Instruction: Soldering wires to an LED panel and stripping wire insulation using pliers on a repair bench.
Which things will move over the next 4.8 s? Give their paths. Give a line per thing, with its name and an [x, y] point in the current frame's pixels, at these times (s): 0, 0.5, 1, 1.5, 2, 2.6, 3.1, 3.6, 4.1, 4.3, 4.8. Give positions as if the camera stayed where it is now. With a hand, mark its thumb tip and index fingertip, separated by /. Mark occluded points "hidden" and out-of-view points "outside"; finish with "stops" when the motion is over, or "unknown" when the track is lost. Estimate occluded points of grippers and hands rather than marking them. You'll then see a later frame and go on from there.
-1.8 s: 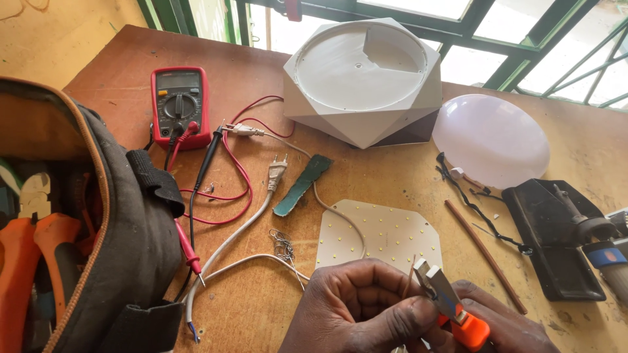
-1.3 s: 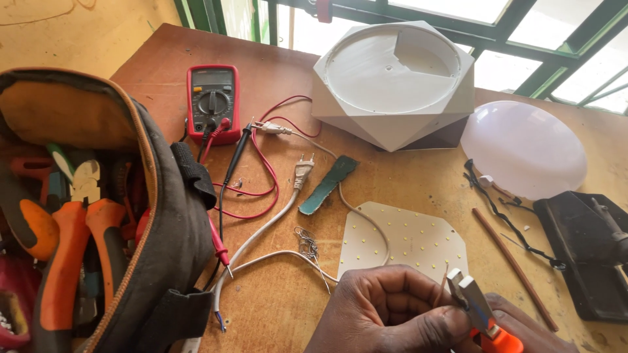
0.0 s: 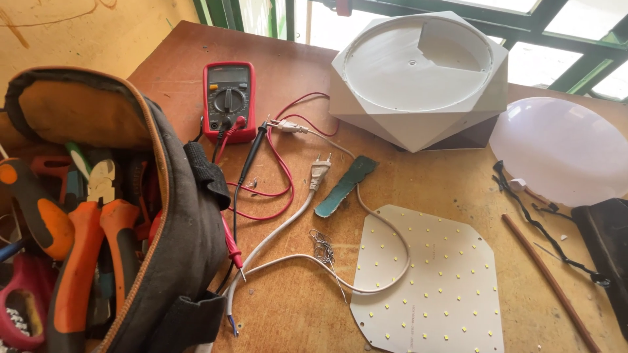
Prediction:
orange-handled combination pliers: hidden hidden [584, 278] [556, 261] [552, 276] stops
small green circuit board with white lead: hidden hidden outside [461, 340] outside outside outside [453, 349] [470, 346] [470, 346] outside

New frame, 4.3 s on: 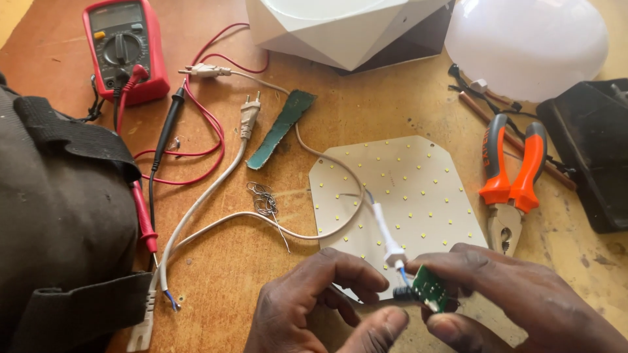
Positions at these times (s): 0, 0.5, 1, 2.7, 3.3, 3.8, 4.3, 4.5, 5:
small green circuit board with white lead: [417, 280] [413, 296] [402, 284] hidden hidden [392, 300] stops
left hand: [398, 313]/[380, 287] [412, 323]/[400, 325] [408, 314]/[394, 308] outside unknown
right hand: [434, 325]/[413, 262] [433, 328]/[399, 271] [431, 325]/[408, 297] unknown

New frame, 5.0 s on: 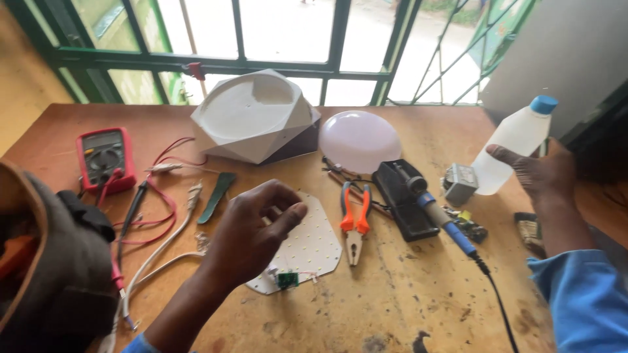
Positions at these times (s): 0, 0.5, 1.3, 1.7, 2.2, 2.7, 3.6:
green and white toothbrush: [546, 147] [443, 191] [366, 248] [375, 245] [353, 260] [349, 260] [379, 265]
translucent white plastic bottle: [510, 149] [403, 223] [311, 275] [311, 272] [300, 282] [308, 276] [337, 273]
blue bottle cap: [544, 104] [378, 184] [273, 253] [269, 245] [260, 263] [256, 240] hidden
left hand: [304, 209]/[300, 214] [302, 222]/[308, 175] [279, 235]/[272, 245] [274, 253]/[290, 230] [274, 226]/[236, 276] [275, 222]/[263, 255] [291, 299]/[279, 288]
right hand: [489, 150]/[520, 143] [405, 226]/[424, 178] [343, 302]/[362, 245] [351, 304]/[367, 239] [339, 306]/[345, 243] [333, 284]/[342, 237] [373, 282]/[357, 235]

